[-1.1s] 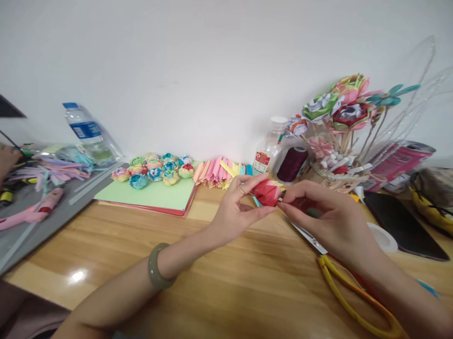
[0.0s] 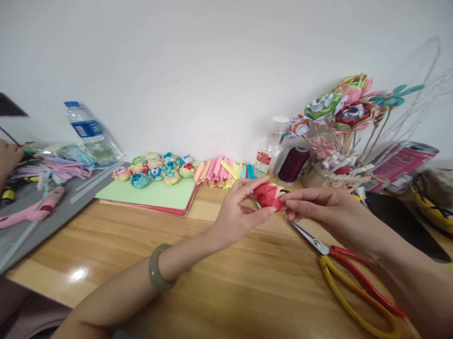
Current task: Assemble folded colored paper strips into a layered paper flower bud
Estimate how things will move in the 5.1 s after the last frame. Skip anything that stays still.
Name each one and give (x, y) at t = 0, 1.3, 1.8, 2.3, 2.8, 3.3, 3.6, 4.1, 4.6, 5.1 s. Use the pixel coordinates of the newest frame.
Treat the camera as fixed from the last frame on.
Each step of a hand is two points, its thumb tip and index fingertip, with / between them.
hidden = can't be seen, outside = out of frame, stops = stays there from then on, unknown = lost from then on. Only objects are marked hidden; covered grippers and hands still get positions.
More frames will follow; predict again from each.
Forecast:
red, pink and yellow paper flower bud: (270, 197) (269, 198) (272, 201) (272, 200) (269, 199) (266, 207) (264, 219) (261, 232) (262, 222) (270, 201)
left hand: (274, 210)/(270, 178) (277, 214)/(272, 184) (278, 218)/(276, 186) (275, 215)/(275, 187) (273, 211)/(271, 187) (260, 195)/(271, 203) (261, 192)/(272, 220) (266, 213)/(272, 231) (262, 197)/(280, 230) (265, 198)/(270, 187)
right hand: (285, 203)/(277, 204) (278, 209)/(279, 213) (276, 215)/(280, 217) (272, 215)/(282, 219) (270, 213)/(277, 215) (277, 201)/(273, 202) (271, 210)/(260, 208) (264, 224)/(271, 229) (273, 199)/(275, 197) (284, 188)/(286, 188)

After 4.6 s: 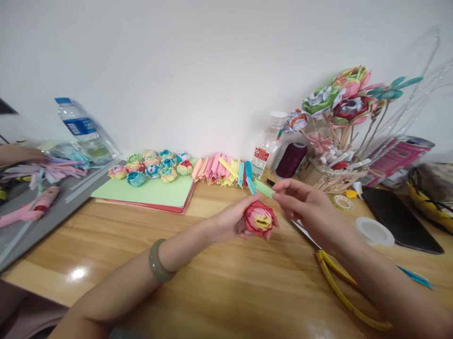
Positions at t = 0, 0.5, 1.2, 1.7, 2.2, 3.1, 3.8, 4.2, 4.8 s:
red, pink and yellow paper flower bud: (260, 218) (268, 197) (261, 191) (265, 190) (265, 190) (266, 192) stops
left hand: (260, 193)/(278, 226) (263, 194)/(268, 183) (270, 206)/(260, 174) (271, 205)/(265, 177) (272, 204)/(260, 178) (275, 206)/(258, 180) (279, 212)/(260, 184) stops
right hand: (271, 195)/(273, 193) (282, 184)/(284, 184) (269, 202)/(270, 199) (270, 200)/(277, 203) (274, 199)/(279, 201) (273, 203)/(280, 204) (283, 205)/(274, 207) (281, 200)/(272, 201) (274, 205)/(273, 205)

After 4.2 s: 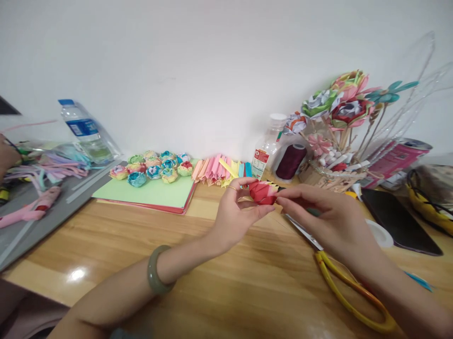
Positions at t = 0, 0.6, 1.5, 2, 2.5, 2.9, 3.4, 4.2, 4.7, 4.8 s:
red, pink and yellow paper flower bud: (263, 194) (263, 196) (267, 201) (265, 201) (261, 197) (267, 201) stops
left hand: (276, 208)/(257, 183) (278, 211)/(258, 184) (281, 215)/(262, 188) (278, 215)/(262, 190) (275, 211)/(258, 186) (280, 217)/(261, 190) (284, 221)/(263, 192) (279, 219)/(263, 191) (281, 222)/(263, 192) (281, 222)/(263, 192)
right hand: (280, 200)/(272, 202) (273, 206)/(272, 206) (273, 211)/(276, 213) (275, 208)/(279, 215) (272, 206)/(269, 210) (273, 211)/(281, 215) (275, 216)/(283, 220) (275, 211)/(277, 218) (274, 215)/(281, 221) (272, 216)/(280, 220)

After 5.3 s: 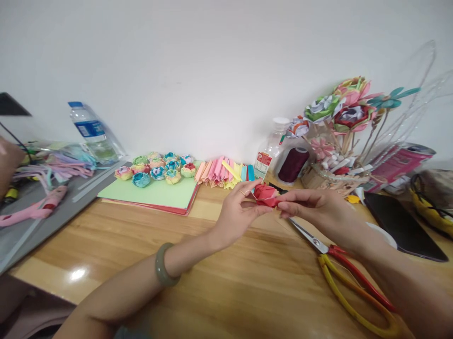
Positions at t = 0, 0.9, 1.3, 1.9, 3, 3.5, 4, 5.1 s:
left hand: (274, 209)/(266, 181) (272, 210)/(267, 181) (274, 211)/(269, 184) (274, 206)/(264, 183) (277, 214)/(261, 189) stops
right hand: (276, 205)/(275, 210) (281, 207)/(273, 212) (279, 210)/(278, 216) (281, 203)/(272, 204) (277, 212)/(277, 216) (278, 212)/(280, 218) (277, 214)/(276, 218) (271, 218)/(282, 219)

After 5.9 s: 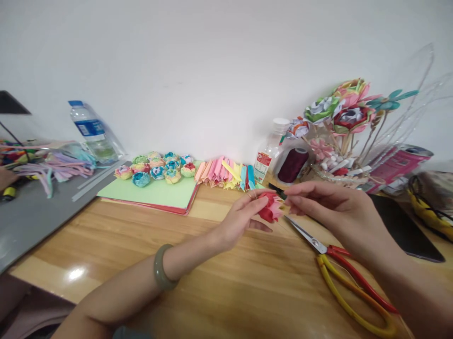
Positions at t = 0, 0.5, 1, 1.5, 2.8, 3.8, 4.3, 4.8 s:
red, pink and yellow paper flower bud: (270, 207) (272, 229) (270, 225) (276, 203) (271, 194) (266, 195) stops
left hand: (269, 198)/(274, 198) (266, 195)/(291, 237) (266, 197)/(293, 233) (274, 209)/(273, 187) (278, 211)/(265, 183) (275, 206)/(262, 181) (276, 207)/(262, 184) (273, 208)/(259, 181)
right hand: (285, 197)/(280, 196) (274, 212)/(276, 221) (281, 195)/(278, 197) (299, 184)/(297, 184) (276, 206)/(281, 205) (280, 203)/(273, 203) (282, 205)/(273, 204) (275, 207)/(274, 208)

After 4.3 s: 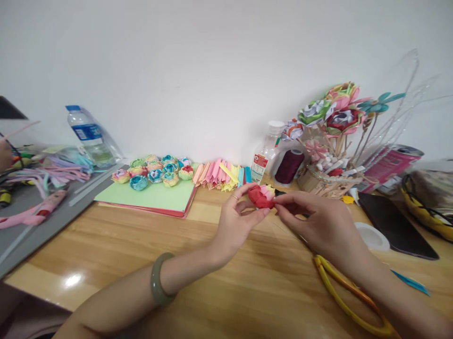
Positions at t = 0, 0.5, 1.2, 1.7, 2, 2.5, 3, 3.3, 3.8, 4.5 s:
left hand: (272, 209)/(258, 186) (269, 209)/(255, 183) (269, 213)/(262, 186) (270, 216)/(262, 188) (271, 218)/(265, 190) (271, 217)/(266, 188) (271, 216)/(265, 187) (272, 216)/(268, 189) (268, 213)/(257, 189) (272, 211)/(257, 190)
right hand: (278, 207)/(270, 205) (271, 208)/(270, 210) (270, 212)/(274, 217) (270, 212)/(275, 217) (271, 214)/(280, 220) (270, 217)/(283, 221) (271, 215)/(279, 221) (269, 214)/(282, 219) (273, 208)/(266, 208) (277, 206)/(274, 202)

